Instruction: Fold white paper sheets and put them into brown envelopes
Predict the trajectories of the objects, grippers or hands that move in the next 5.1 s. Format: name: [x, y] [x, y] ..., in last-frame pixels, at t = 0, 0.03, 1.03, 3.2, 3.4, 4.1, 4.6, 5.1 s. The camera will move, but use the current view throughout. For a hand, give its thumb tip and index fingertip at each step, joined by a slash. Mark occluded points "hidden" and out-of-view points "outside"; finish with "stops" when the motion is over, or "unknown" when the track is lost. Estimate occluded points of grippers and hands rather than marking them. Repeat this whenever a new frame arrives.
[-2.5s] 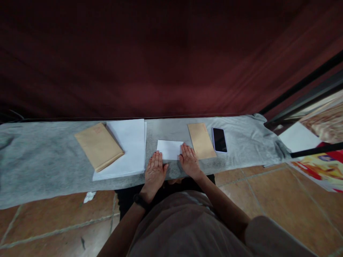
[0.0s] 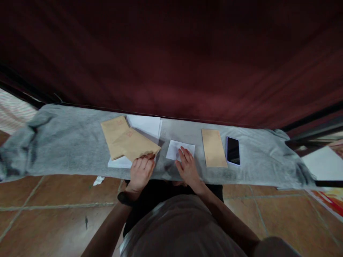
folded white paper sheet: [180, 151] [180, 151] [180, 151] [180, 151] [180, 151] [181, 152] [189, 142] [183, 153]
brown envelope: [136, 146] [139, 146] [158, 161] [171, 168] [166, 163] [147, 157] stops
left hand: [153, 162]/[155, 161] [156, 163]/[158, 162] [172, 174]/[181, 154] [168, 175]/[182, 161] [165, 171]/[174, 154] [152, 166]/[149, 145] stops

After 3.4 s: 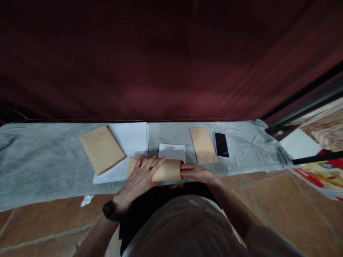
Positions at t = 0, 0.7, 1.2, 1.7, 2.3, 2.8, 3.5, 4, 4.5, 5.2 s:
folded white paper sheet: [172, 152] [172, 154] [179, 143] [174, 155] [174, 151] [175, 151] hidden hidden hidden hidden
brown envelope: [155, 169] [136, 166] [135, 166] [136, 167] [151, 164] [150, 163] [148, 152] [158, 145] stops
left hand: [157, 177]/[164, 158] [143, 174]/[137, 153] [144, 174]/[135, 153] [144, 174]/[137, 154] [158, 174]/[155, 152] [156, 172]/[156, 150] [163, 167]/[162, 164] [163, 162]/[163, 158] stops

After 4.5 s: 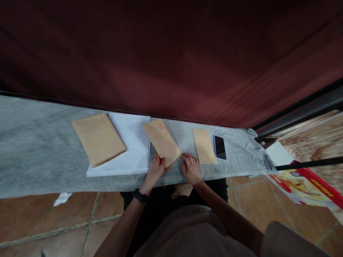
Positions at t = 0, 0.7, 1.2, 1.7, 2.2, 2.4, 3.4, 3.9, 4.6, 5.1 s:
brown envelope: [162, 141] [161, 143] [162, 143] [165, 144] [168, 144] stops
left hand: [164, 159]/[165, 156] [165, 159]/[164, 154] [165, 159]/[163, 154] [168, 158]/[166, 154] [169, 156]/[165, 152] [167, 153]/[161, 146] [166, 154]/[160, 149] [165, 154]/[161, 149] [164, 153]/[161, 145] [173, 136]/[173, 129]
right hand: [184, 164]/[181, 157] [184, 164]/[181, 157] [184, 164]/[181, 157] [186, 163]/[182, 157] [184, 163]/[179, 159] [182, 162]/[178, 159] [182, 162]/[179, 160] [183, 162]/[179, 160] [179, 160]/[175, 159] [178, 162]/[174, 161]

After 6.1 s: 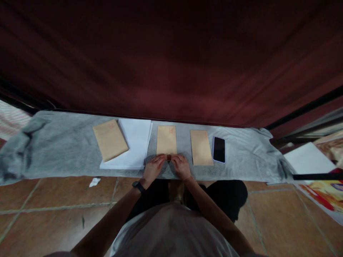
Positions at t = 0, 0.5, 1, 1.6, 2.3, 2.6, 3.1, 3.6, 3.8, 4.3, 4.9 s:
brown envelope: [167, 143] [167, 142] [167, 142] [167, 141] [167, 142] [167, 142] [167, 142] [168, 142] [167, 142] [168, 142] [175, 138]
left hand: [163, 162]/[168, 160] [161, 160]/[164, 159] [161, 158]/[162, 158] [171, 159]/[173, 150] [173, 145]/[176, 138] [170, 159]/[173, 151] [166, 169]/[166, 156] [161, 168]/[165, 156] [162, 166]/[162, 155] unknown
right hand: [173, 161]/[170, 161] [172, 159]/[171, 159] [167, 165]/[164, 160] [166, 171]/[166, 161] [167, 167]/[168, 157] [168, 168]/[169, 158] [174, 165]/[177, 154] [163, 170]/[165, 157] [168, 168]/[171, 157] [165, 167]/[172, 156] [174, 154]/[168, 151]

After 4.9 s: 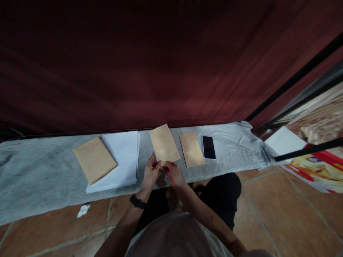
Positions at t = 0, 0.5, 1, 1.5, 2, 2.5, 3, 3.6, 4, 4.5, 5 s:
brown envelope: [165, 145] [162, 152] stops
left hand: [161, 160]/[157, 155] [153, 168]/[153, 160] [168, 153]/[169, 145] [170, 154]/[172, 146] [169, 172]/[172, 161] [166, 182]/[168, 169] [161, 183]/[162, 170] [163, 175]/[164, 166] [169, 164]/[171, 155] [170, 164]/[168, 153] [162, 166]/[162, 155]
right hand: [166, 160]/[159, 159] [169, 174]/[166, 167] [167, 178]/[168, 166] [169, 178]/[168, 165] [171, 176]/[170, 164] [167, 176]/[166, 165] [169, 177]/[169, 165] [165, 180]/[165, 167] [164, 180]/[166, 169] [167, 179]/[168, 167] [164, 171]/[165, 160]

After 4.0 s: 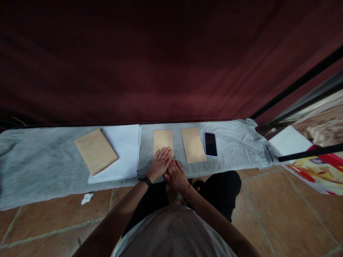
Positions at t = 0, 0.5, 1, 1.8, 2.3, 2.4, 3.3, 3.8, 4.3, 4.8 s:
left hand: [169, 159]/[172, 151] [171, 159]/[169, 148] [162, 161]/[163, 150] [160, 161]/[157, 151] [159, 162]/[157, 151] [158, 162]/[157, 151] [167, 178]/[166, 163] [162, 177]/[163, 164] [157, 177]/[157, 164] [157, 175]/[159, 165]
right hand: [164, 175]/[166, 164] [167, 173]/[168, 162] [165, 165]/[166, 155] [168, 158]/[170, 148] [162, 168]/[162, 157] [161, 170]/[161, 160] [167, 175]/[165, 164] [171, 176]/[170, 164] [171, 175]/[170, 164] [169, 173]/[171, 162]

